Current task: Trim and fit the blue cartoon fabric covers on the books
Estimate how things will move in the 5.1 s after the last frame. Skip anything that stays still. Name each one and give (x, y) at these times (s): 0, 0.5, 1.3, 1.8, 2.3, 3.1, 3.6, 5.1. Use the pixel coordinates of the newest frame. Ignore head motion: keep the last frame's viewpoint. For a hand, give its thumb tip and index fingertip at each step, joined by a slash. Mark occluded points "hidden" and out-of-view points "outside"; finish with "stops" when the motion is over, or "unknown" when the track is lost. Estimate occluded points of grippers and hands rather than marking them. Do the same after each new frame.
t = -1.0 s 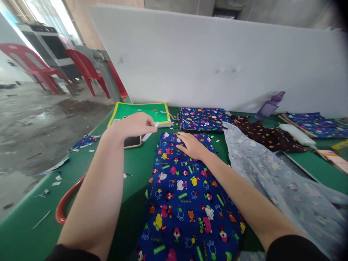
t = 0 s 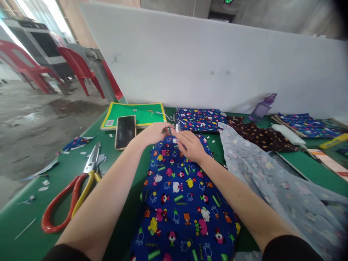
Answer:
white tape roll: (177, 130) (184, 125) (179, 128) (178, 127) (184, 135) (168, 128) (167, 129) (170, 131)
left hand: (166, 133)/(174, 129) (177, 128)/(180, 127) (178, 134)/(176, 134) (175, 133)/(174, 133) (176, 143)/(177, 142) (179, 136)/(173, 138) (177, 135)/(171, 138) (178, 136)/(175, 141)
right hand: (179, 143)/(171, 131) (181, 140)/(173, 141) (183, 133)/(182, 135) (199, 128)/(201, 120) (189, 131)/(186, 123) (183, 138)/(178, 131) (183, 138)/(178, 131) (180, 137)/(181, 137)

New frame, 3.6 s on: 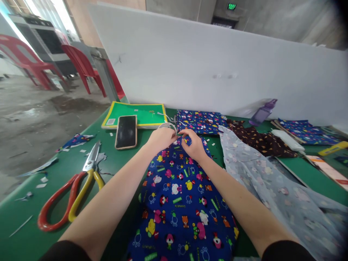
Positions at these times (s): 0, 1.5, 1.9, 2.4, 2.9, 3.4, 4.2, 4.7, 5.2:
white tape roll: (169, 130) (172, 132) (172, 133) (165, 127) (158, 121) (152, 116) (147, 128) stops
left hand: (178, 136)/(172, 139) (179, 137)/(176, 142) (179, 137)/(175, 141) (179, 135)/(174, 140) (179, 134)/(174, 139) (159, 120)/(160, 123) (168, 133)/(165, 135) (172, 135)/(170, 133) (180, 145)/(180, 147)
right hand: (184, 140)/(179, 133) (182, 139)/(182, 138) (182, 138)/(183, 136) (185, 137)/(185, 141) (186, 137)/(184, 142) (189, 135)/(187, 132) (186, 139)/(181, 136) (188, 137)/(183, 133) (191, 132)/(193, 128)

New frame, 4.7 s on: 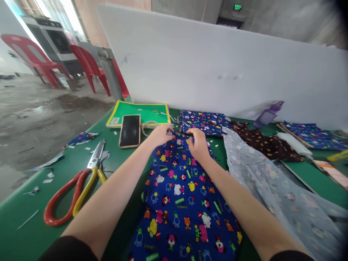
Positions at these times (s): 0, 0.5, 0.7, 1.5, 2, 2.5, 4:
left hand: (176, 135)/(174, 133) (183, 145)/(183, 147) (180, 149)/(182, 148) (180, 149)/(181, 144) (178, 151)/(181, 147) (177, 152)/(181, 148) (170, 146)/(178, 141)
right hand: (192, 138)/(187, 133) (194, 132)/(196, 129) (188, 133)/(191, 132) (185, 135)/(185, 134) (178, 155)/(180, 153) (175, 158)/(180, 156) (188, 130)/(190, 125)

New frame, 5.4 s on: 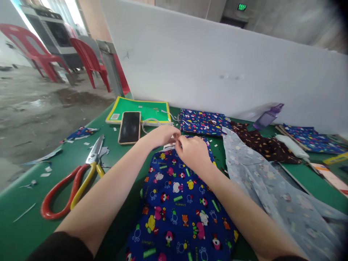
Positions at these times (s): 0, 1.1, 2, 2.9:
left hand: (175, 140)/(177, 141) (182, 151)/(184, 151) stops
right hand: (179, 141)/(181, 143) (189, 141)/(191, 148) (184, 147)/(192, 149) (190, 149)/(193, 150)

